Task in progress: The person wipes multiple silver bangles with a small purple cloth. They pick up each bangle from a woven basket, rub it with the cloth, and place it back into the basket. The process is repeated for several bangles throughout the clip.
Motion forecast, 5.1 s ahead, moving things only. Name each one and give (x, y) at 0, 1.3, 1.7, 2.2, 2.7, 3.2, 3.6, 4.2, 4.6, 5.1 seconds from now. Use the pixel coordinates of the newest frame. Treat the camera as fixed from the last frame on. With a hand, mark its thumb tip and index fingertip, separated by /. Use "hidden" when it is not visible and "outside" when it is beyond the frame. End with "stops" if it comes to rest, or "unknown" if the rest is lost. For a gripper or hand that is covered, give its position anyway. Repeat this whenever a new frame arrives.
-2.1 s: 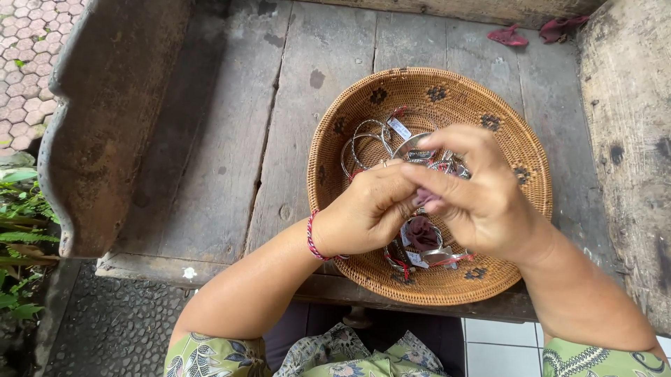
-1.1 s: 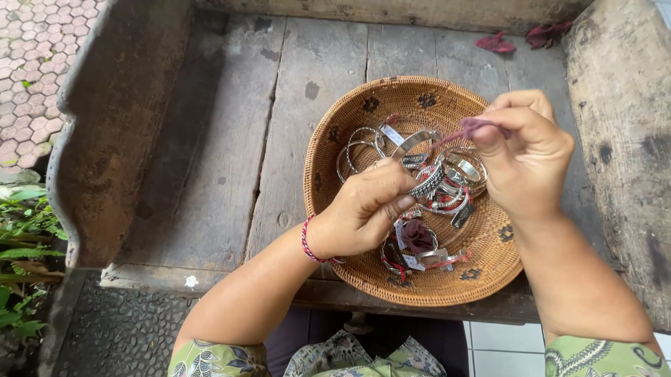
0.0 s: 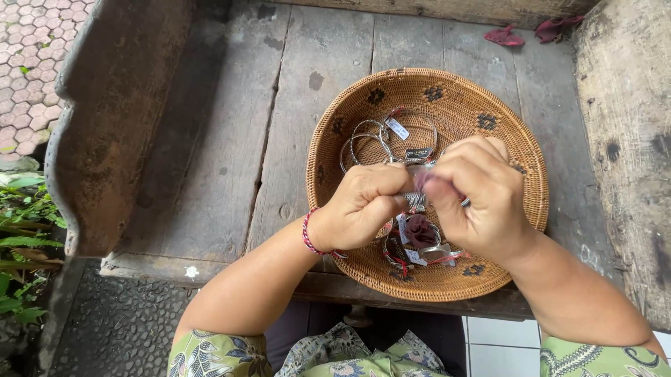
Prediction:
small purple polishing cloth: (423, 178) (439, 158) (440, 164) (444, 153) (461, 148) (429, 178) (425, 178) (443, 167) (457, 199) hidden
wide patterned silver cuff: (415, 200) (398, 165) (417, 184) (414, 174) (437, 203) (442, 186) (436, 195) (430, 201) (432, 236) (442, 246)
left hand: (402, 197)/(387, 207) (371, 157)/(383, 165) (400, 187)/(412, 189) (394, 180)/(407, 181) (417, 216)/(430, 222) (422, 195)/(441, 171) (438, 242)/(437, 157) (437, 246)/(440, 160) (442, 283)/(446, 197) (436, 268)/(454, 215)
right hand: (429, 183)/(435, 187) (440, 168)/(429, 143) (426, 164)/(429, 170) (441, 149)/(431, 158) (439, 155)/(439, 127) (455, 158)/(433, 155) (416, 179)/(440, 113) (433, 162)/(493, 81) (431, 230)/(402, 147) (424, 220)/(416, 205)

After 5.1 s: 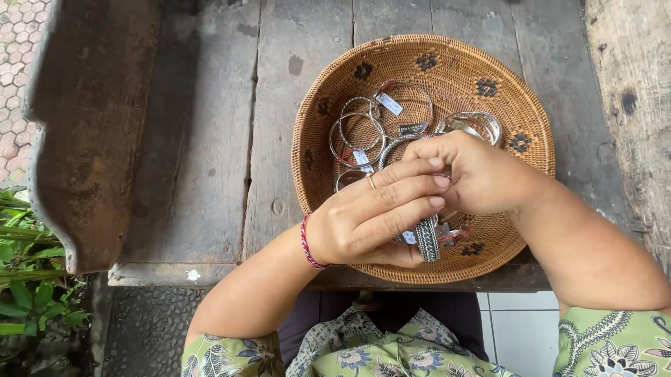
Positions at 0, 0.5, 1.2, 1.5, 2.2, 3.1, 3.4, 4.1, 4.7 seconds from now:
small purple polishing cloth: hidden hidden hidden (445, 167) (463, 100) (508, 101) (494, 116) (520, 100) (468, 155)
wide patterned silver cuff: (427, 237) (426, 233) (434, 238) (424, 232) (375, 176) (387, 145) (386, 131) (371, 118) (373, 122)
bunch of silver bangles with red threads: (442, 165) (442, 165) (442, 165) (442, 165) (442, 165) (442, 165) (442, 165) (442, 165) (435, 149)
left hand: (421, 261)/(438, 202) (417, 260)/(437, 198) (418, 266)/(445, 207) (417, 264)/(439, 197) (400, 229)/(388, 129) (413, 183)/(385, 122) (391, 159)/(368, 123) (382, 164)/(386, 139) (407, 172)/(403, 189)
right hand: (416, 205)/(406, 189) (413, 189)/(411, 192) (412, 198)/(421, 194) (415, 187)/(432, 195) (428, 119)/(430, 90) (493, 107)/(493, 95) (492, 122)/(481, 106) (503, 92)/(498, 77) (458, 154)/(448, 153)

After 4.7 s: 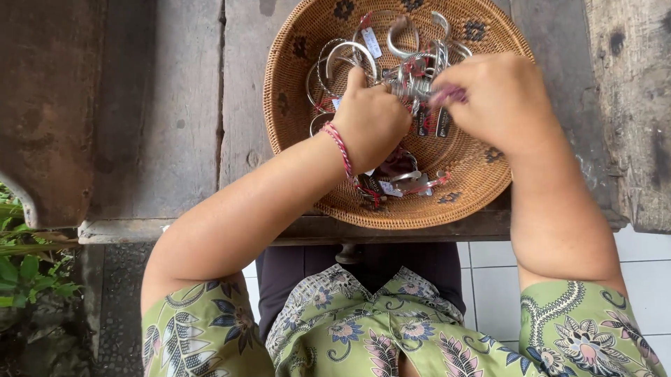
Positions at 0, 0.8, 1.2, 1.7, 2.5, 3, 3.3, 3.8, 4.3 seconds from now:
small purple polishing cloth: (449, 95) (426, 150) (460, 100) (479, 78) (516, 61) (527, 51) (528, 47) (539, 45) (479, 75)
twisted rope silver bangle: hidden hidden (401, 104) (424, 64) (443, 38) (455, 21) (458, 17) (469, 13) (424, 81)
silver bangle with knot ornament: hidden hidden hidden hidden hidden hidden hidden (399, 48) (380, 89)
wide plain silver bangle: hidden (343, 143) (343, 143) (356, 130) (377, 109) (384, 145) (387, 163) (392, 147) (392, 147)
slim silver cuff with white tag: (409, 181) (417, 176) (401, 166) (387, 122) hidden hidden hidden hidden hidden
bunch of silver bangles with red threads: (414, 89) (397, 97) (395, 111) (405, 108) (414, 104) (428, 85) (436, 75) (434, 85) (407, 100)
left hand: (387, 118)/(382, 136) (371, 71)/(366, 72) (366, 56)/(359, 51) (383, 162)/(351, 145) (352, 118)/(356, 117) (423, 167)/(410, 134) (442, 124)/(423, 123) (382, 43)/(383, 66) (364, 47)/(362, 75)
right hand: (438, 95)/(428, 94) (433, 157)/(439, 153) (446, 83)/(440, 83) (474, 71)/(472, 63) (484, 41)/(494, 44) (502, 27)/(506, 31) (501, 28)/(507, 30) (513, 24)/(516, 29) (468, 81)/(460, 72)

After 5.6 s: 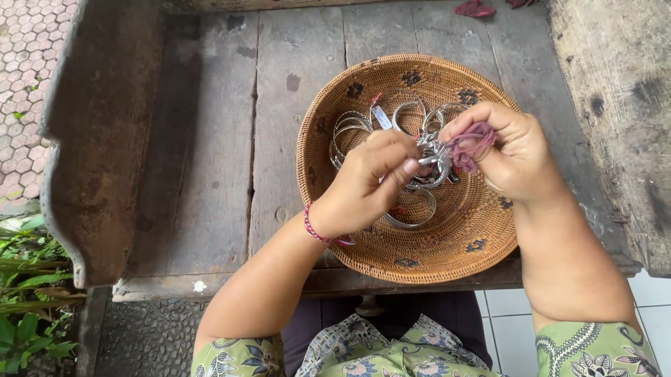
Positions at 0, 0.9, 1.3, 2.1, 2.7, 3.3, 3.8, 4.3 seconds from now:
small purple polishing cloth: (472, 143) (444, 183) (434, 167) (470, 149) (436, 181) (439, 168) (424, 187) (523, 125)
silver bangle with knot ornament: (433, 159) (425, 177) (426, 176) (446, 169) (431, 179) (434, 181) (439, 173) (444, 165)
left hand: (416, 165)/(424, 172) (392, 183)/(412, 188) (396, 187)/(401, 196) (400, 183)/(426, 187) (394, 189)/(424, 190) (392, 193)/(423, 193) (391, 186)/(426, 188) (406, 182)/(415, 197)
right hand: (460, 141)/(453, 135) (455, 190)/(440, 150) (430, 177)/(440, 165) (468, 147)/(480, 142) (444, 170)/(445, 173) (440, 175)/(450, 163) (418, 198)/(426, 191) (537, 123)/(540, 118)

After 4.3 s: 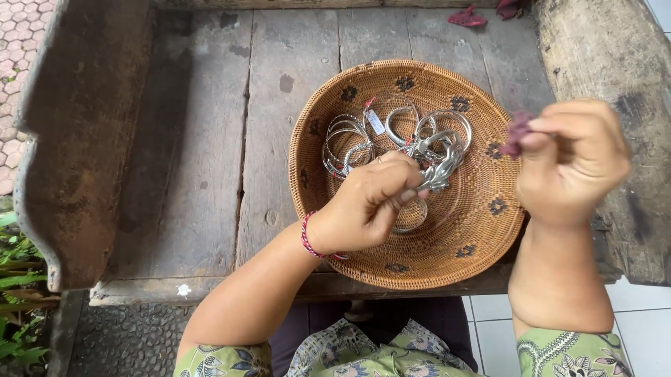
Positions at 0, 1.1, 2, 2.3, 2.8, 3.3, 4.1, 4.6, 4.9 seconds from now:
small purple polishing cloth: (517, 134) (471, 174) (461, 168) (456, 167) (469, 173) (455, 174) (455, 178) (445, 148) (447, 183)
silver bangle with knot ornament: (439, 172) (441, 188) (439, 190) (440, 191) (443, 203) (438, 197) (438, 200) (437, 193) (429, 198)
left hand: (400, 188)/(410, 202) (422, 203)/(419, 218) (422, 206)/(407, 216) (423, 207)/(405, 216) (427, 212)/(432, 223) (426, 214)/(428, 224) (426, 211)/(426, 227) (424, 214)/(417, 227) (426, 211)/(420, 219)
right hand: (530, 132)/(532, 127) (477, 177)/(481, 185) (467, 170)/(468, 163) (463, 173)/(464, 163) (489, 168)/(470, 172) (467, 176)/(458, 172) (464, 196)/(455, 179) (446, 144)/(452, 144) (443, 199)/(437, 176)

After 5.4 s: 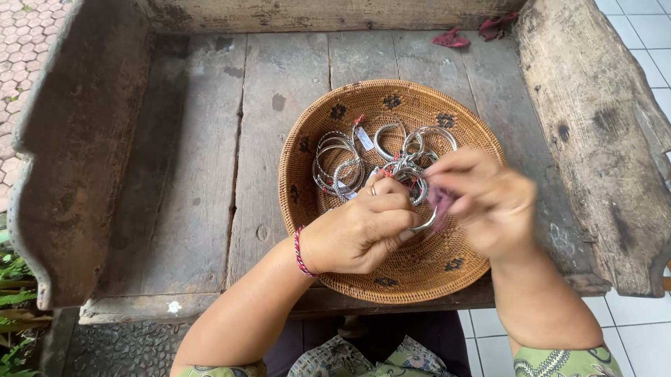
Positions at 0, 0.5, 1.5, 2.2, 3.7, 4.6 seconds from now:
small purple polishing cloth: (440, 202) (440, 197) (429, 200) (416, 194) (458, 167) (404, 188)
silver bangle with knot ornament: (424, 217) (422, 216) (410, 208) (406, 205) (419, 167) (399, 196)
left hand: (414, 233)/(412, 236) (407, 230)/(398, 240) (406, 224)/(384, 229) (402, 216)/(407, 216) (400, 196)/(397, 194) (395, 210)/(383, 222)
right hand: (454, 210)/(436, 187) (438, 184)/(427, 191) (435, 199)/(423, 202) (418, 190)/(418, 181) (452, 177)/(468, 173) (408, 187)/(409, 185)

